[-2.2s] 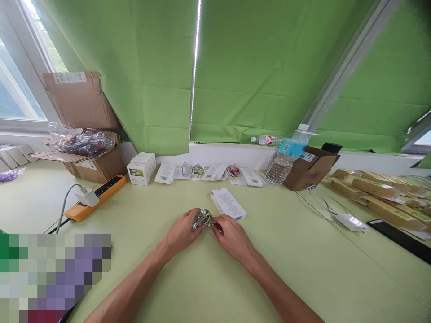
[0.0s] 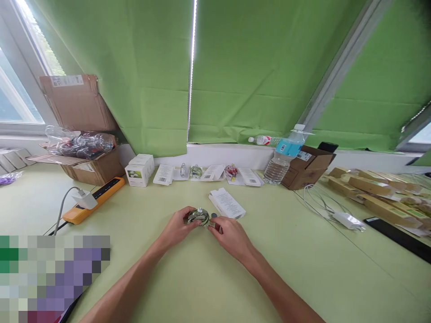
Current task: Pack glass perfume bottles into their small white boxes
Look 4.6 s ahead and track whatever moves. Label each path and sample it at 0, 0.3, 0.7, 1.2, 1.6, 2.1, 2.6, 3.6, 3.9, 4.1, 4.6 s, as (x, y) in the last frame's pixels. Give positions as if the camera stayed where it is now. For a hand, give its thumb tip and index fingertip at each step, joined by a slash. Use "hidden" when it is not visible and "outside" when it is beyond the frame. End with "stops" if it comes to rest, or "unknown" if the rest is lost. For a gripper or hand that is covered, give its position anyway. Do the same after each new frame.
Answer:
small silver spray nozzle: (211, 224) (209, 227) (211, 220) (209, 211) (204, 202) (199, 209) (199, 209) (199, 210) hidden hidden hidden
right hand: (212, 226)/(211, 230) (211, 228)/(210, 231) (214, 223)/(210, 224) (212, 216)/(207, 212) (207, 206)/(201, 202) (204, 211)/(198, 206) (203, 211)/(196, 205) (203, 212)/(195, 205) (202, 210)/(195, 204) (201, 209)/(196, 206) (199, 208)/(199, 210)

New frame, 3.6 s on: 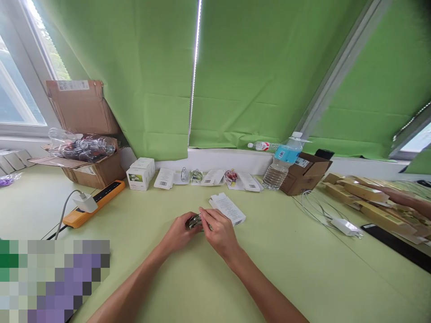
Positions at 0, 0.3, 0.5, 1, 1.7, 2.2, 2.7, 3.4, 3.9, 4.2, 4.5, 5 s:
right hand: (204, 217)/(196, 209) (203, 215)/(196, 209) (202, 214)/(197, 211) (200, 213)/(200, 214) (197, 217)/(201, 210) (201, 213)/(200, 214) stops

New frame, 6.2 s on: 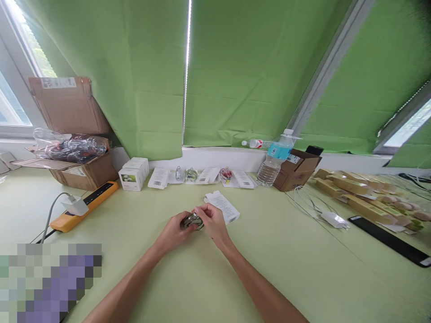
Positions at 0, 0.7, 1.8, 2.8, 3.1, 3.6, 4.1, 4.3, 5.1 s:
right hand: (197, 209)/(196, 213) (197, 209)/(196, 213) (197, 209)/(196, 213) (197, 210)/(195, 214) (197, 210)/(195, 213) (197, 209)/(195, 213) (198, 209)/(195, 214) (198, 209)/(195, 214) (209, 201)/(201, 208)

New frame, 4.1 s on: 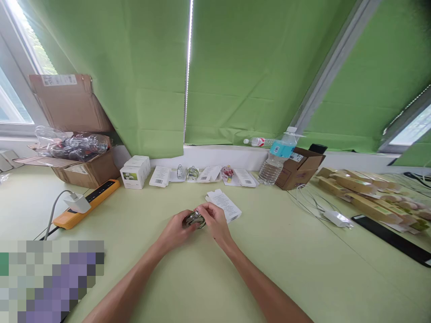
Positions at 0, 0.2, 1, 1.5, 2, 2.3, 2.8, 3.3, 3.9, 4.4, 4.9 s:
shiny silver perfume cap: hidden hidden (210, 216) (210, 217) (211, 213) (211, 207) (204, 207) (203, 211) (201, 211) stops
right hand: (200, 208)/(197, 212) (199, 208)/(197, 212) (211, 199)/(203, 206) (215, 220)/(207, 212) (212, 216)/(206, 212) (210, 208)/(207, 198) (207, 207)/(206, 198) (202, 211)/(196, 201) (201, 214)/(195, 204) stops

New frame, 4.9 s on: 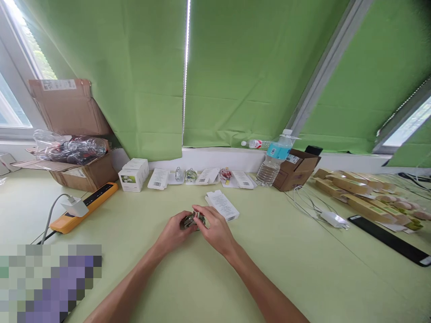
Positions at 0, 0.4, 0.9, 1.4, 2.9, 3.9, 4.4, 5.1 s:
green glass perfume bottle: (191, 222) (189, 216) (182, 211) (180, 209) stops
shiny silver perfume cap: (197, 214) (192, 207) (183, 201) stops
small white perfume box: (222, 205) (222, 205) (219, 202) (218, 202) (210, 204) (201, 207) stops
left hand: (197, 224)/(197, 221) (192, 220)/(193, 213) (186, 214)/(183, 207) (182, 213)/(179, 203) (192, 219)/(189, 225) (194, 221)/(192, 212) (194, 222)/(192, 213) (196, 222)/(192, 217)
right hand: (198, 219)/(192, 208) (202, 214)/(198, 204) (215, 209)/(216, 200) (217, 213)/(222, 202) (212, 217)/(219, 199) (202, 227)/(209, 199) (200, 229)/(208, 201) (199, 230)/(206, 201)

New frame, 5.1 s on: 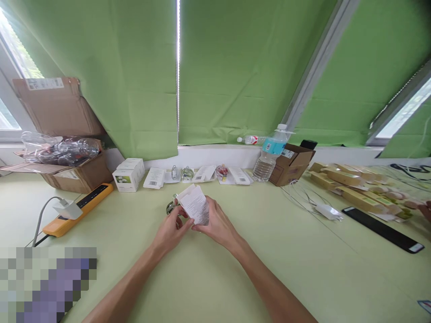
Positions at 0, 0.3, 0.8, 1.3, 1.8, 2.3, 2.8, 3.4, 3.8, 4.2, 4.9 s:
left hand: (192, 220)/(189, 215) (192, 219)/(189, 216) (192, 219)/(190, 214) (192, 219)/(190, 213) (191, 219)/(190, 212) (192, 219)/(190, 213) (192, 220)/(191, 211) (190, 218)/(190, 206) (189, 217)/(189, 204) (189, 216)/(189, 205) (190, 219)/(193, 205)
right hand: (195, 227)/(202, 199) (195, 227)/(202, 200) (195, 226)/(201, 200) (194, 226)/(201, 200) (194, 225)/(201, 200) (194, 226)/(201, 201) (200, 213)/(200, 204) (198, 218)/(201, 204) (204, 209)/(205, 191) (205, 210)/(200, 209) (203, 210)/(202, 215)

